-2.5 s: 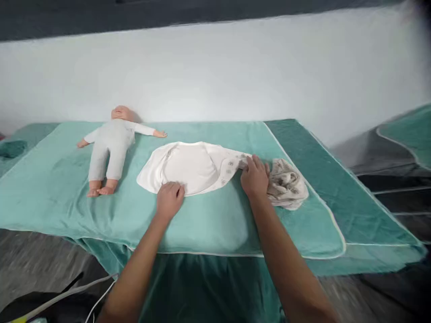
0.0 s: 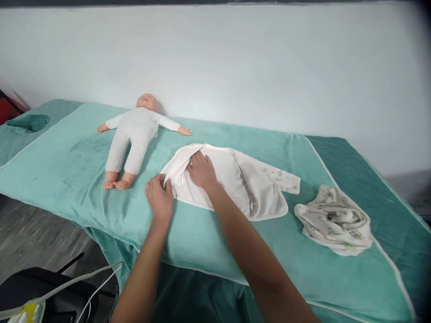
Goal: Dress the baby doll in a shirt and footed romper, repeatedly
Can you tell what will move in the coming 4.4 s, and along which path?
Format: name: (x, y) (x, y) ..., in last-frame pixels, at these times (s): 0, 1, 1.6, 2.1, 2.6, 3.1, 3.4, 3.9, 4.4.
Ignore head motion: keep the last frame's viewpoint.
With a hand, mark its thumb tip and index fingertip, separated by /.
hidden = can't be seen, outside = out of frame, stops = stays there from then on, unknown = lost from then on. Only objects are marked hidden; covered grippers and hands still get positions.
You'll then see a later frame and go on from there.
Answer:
left hand: (168, 180)/(165, 176) (199, 195)/(208, 192) (150, 164)/(161, 154) (174, 166)/(175, 162) (156, 165)/(168, 158) (153, 166)/(163, 155) (153, 167)/(161, 156) (173, 164)/(175, 161) (190, 175)/(192, 174)

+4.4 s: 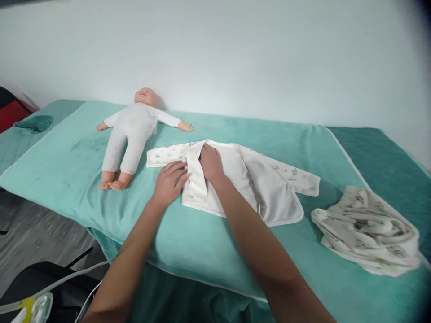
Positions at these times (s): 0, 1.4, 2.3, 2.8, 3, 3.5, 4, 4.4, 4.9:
white printed long-sleeve baby shirt: (233, 179) (229, 179) (230, 181) (224, 183) (223, 184) (224, 182) (224, 180) (229, 181) (228, 179)
left hand: (188, 175)/(191, 174) (177, 173)/(179, 167) (188, 191)/(192, 192) (185, 198)/(187, 201) (182, 194)/(186, 196) (180, 192)/(184, 193) (180, 191)/(184, 192) (183, 193)/(187, 194) (183, 188)/(184, 184)
right hand: (200, 156)/(196, 151) (192, 144)/(189, 144) (203, 146)/(199, 143) (220, 162)/(225, 151) (226, 164)/(230, 153) (198, 148)/(200, 147) (197, 142)/(194, 141) (193, 142)/(191, 143) (188, 145)/(190, 145)

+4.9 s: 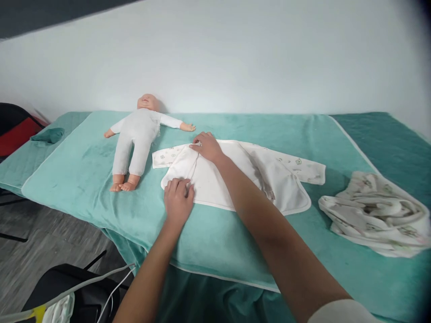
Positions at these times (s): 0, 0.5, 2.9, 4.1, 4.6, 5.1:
baby doll with white cloth body: (141, 129) (141, 129) (142, 137) (227, 172) (233, 171) (249, 174)
white printed long-sleeve baby shirt: (233, 174) (233, 174) (215, 177) (215, 177) (206, 181) (211, 180)
left hand: (190, 185)/(190, 182) (191, 185)/(191, 182) (132, 135)/(140, 136) unknown
right hand: (192, 145)/(194, 145) (191, 143)/(190, 143) (145, 109)/(154, 106) (215, 131)/(214, 126) (188, 147)/(195, 143) (197, 150)/(206, 148)

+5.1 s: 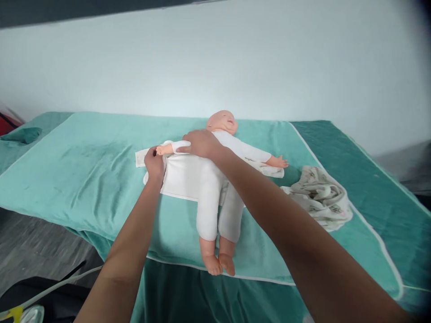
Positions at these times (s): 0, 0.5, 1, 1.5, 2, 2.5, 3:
baby doll with white cloth body: (221, 169) (219, 169) (218, 168) (219, 166) (212, 163) (203, 159) (201, 159)
white printed long-sleeve baby shirt: (192, 178) (190, 178) (190, 179) (190, 177) (195, 175) (201, 174) (202, 172)
left hand: (161, 152)/(162, 149) (161, 154)/(160, 150) (173, 151)/(175, 149) (166, 149)/(167, 150) (167, 148)/(163, 147) (166, 149)/(168, 148) (171, 148)/(171, 144)
right hand: (177, 149)/(186, 148) (179, 153)/(185, 151) (177, 146)/(180, 144) (243, 150)/(245, 161) (236, 151)/(235, 153) (222, 145)/(223, 147) (215, 148)/(223, 143)

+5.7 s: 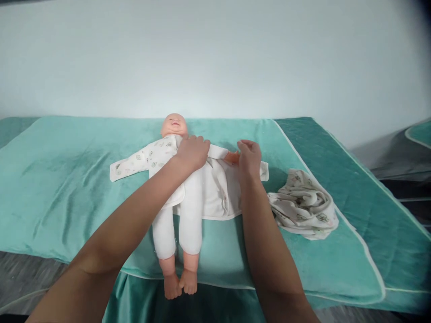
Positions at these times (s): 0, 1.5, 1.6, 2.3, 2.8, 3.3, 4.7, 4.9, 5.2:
baby doll with white cloth body: (178, 179) (173, 177) (173, 177) (174, 185) (174, 185) (174, 185) (174, 185) (174, 184) (178, 168)
white printed long-sleeve baby shirt: (195, 178) (195, 172) (194, 172) (181, 167) (183, 169) (182, 170) (176, 170) (176, 169) (181, 156)
left hand: (204, 153)/(204, 148) (201, 148)/(205, 140) (205, 147)/(208, 142) (179, 140)/(174, 146) (179, 144)/(175, 145) (169, 146)/(167, 144) (143, 181)/(148, 176) (149, 173)/(157, 171) (158, 158)/(164, 154)
right hand: (238, 142)/(240, 142) (228, 148)/(218, 143) (220, 158)/(215, 143) (181, 203)/(180, 186) (200, 201)/(204, 200) (206, 181)/(212, 194) (199, 166)/(204, 172) (195, 167)/(199, 164) (200, 165)/(204, 150)

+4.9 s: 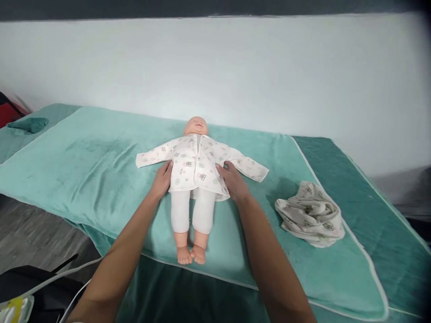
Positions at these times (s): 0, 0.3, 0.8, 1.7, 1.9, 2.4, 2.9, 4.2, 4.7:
baby doll with white cloth body: (194, 175) (200, 162) stops
white printed long-sleeve baby shirt: (197, 163) (203, 152) (207, 151) (207, 152) (208, 154) (210, 155) (210, 155) (210, 155) hidden
cream printed footed romper: (310, 214) (310, 214) (310, 214) (310, 214) (310, 214) (310, 214) (312, 206) (219, 169) (200, 200)
left hand: (173, 163)/(179, 163) (183, 151)/(188, 149) (183, 156)/(185, 157) (180, 176)/(177, 165) (179, 177)/(179, 168) (179, 182)/(179, 174) (186, 203)/(184, 191) (213, 197)/(214, 181) (193, 169)/(196, 139)
right hand: (215, 163)/(218, 162) (221, 161)/(225, 150) unknown

